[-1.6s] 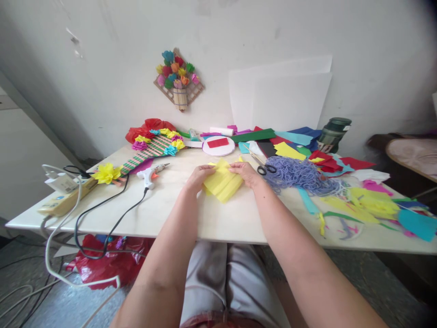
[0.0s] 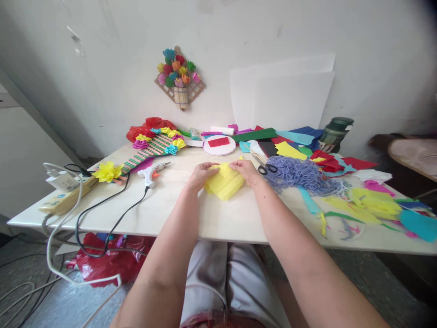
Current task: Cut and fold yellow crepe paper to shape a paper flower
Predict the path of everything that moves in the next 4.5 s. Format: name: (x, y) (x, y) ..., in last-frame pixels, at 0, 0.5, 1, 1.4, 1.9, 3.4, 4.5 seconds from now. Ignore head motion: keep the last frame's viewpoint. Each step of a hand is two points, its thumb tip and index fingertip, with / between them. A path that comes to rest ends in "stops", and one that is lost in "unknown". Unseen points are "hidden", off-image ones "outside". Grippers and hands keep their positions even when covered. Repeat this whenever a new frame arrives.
left hand: (219, 170)/(220, 165) (219, 169)/(219, 172) (223, 172)/(221, 175) (223, 172)/(221, 176) (220, 169)/(213, 174) (218, 164)/(214, 166) (216, 164)/(216, 169)

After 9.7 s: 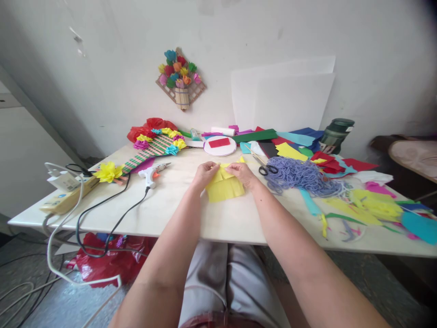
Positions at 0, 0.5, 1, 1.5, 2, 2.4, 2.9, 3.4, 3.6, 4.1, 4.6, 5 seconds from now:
yellow crepe paper sheet: (224, 184) (224, 186) (223, 182) (222, 181) (220, 174) (225, 173) (225, 175) (224, 176) (224, 174) (223, 174) (223, 176) (222, 177)
left hand: (221, 165)/(217, 172) (222, 167)/(218, 172) (220, 165)/(215, 170) (219, 163)/(214, 169) (211, 158)/(210, 165) (218, 164)/(216, 166) stops
right hand: (226, 169)/(227, 174) (225, 170)/(227, 175) (227, 168)/(227, 172) (228, 166)/(228, 168) (227, 167)/(229, 168) (232, 164)/(233, 163) (229, 167)/(228, 166) (227, 167)/(226, 166) (227, 167)/(225, 166) (226, 166)/(222, 162) (226, 169)/(222, 163) (227, 173)/(220, 167)

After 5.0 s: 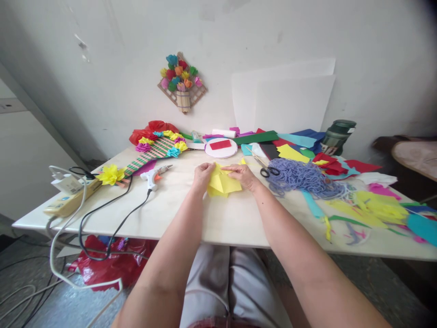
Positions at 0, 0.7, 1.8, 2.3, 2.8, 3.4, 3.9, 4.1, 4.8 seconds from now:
left hand: (216, 164)/(215, 168) (220, 167)/(217, 170) (224, 171)/(220, 172) (227, 175)/(226, 175) (228, 177)/(226, 178) (229, 178)/(228, 179) (229, 178)/(227, 179) (230, 178)/(228, 180) (224, 171)/(223, 173)

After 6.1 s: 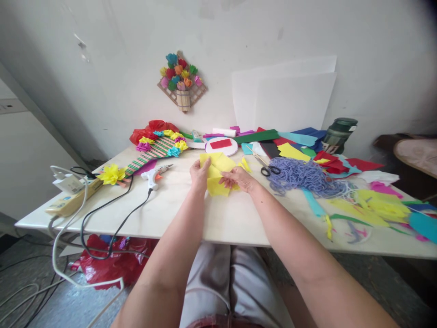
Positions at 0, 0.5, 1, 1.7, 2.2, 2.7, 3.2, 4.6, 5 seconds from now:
yellow crepe paper sheet: (218, 167) (220, 166) (222, 167) (224, 169) (225, 172) (227, 174) stops
left hand: (210, 158)/(209, 161) (213, 162)/(211, 163) (209, 158)/(215, 161) (216, 164)/(213, 167) (218, 165)/(216, 166) (217, 168)/(216, 165) (217, 168)/(216, 165) (223, 168)/(221, 161) (222, 168)/(221, 168)
right hand: (222, 174)/(222, 180) (229, 165)/(233, 168) (232, 165)/(235, 166) (234, 167)/(235, 167) (234, 167)/(235, 167) (235, 168)/(232, 165) (237, 167)/(232, 164) (232, 167)/(233, 170) (231, 168)/(232, 171)

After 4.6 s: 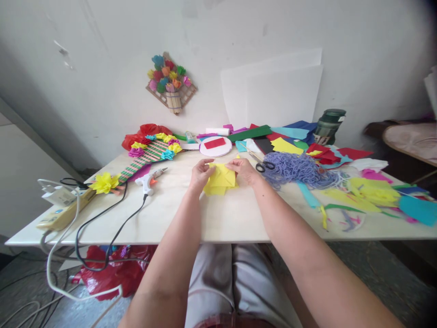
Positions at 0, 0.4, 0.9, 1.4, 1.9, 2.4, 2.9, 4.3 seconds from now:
left hand: (217, 168)/(215, 161) (216, 168)/(216, 168) (218, 169)/(216, 169) (218, 168)/(217, 170) (217, 166)/(215, 171) (220, 168)/(218, 171) (218, 167)/(215, 169) (214, 168)/(214, 164)

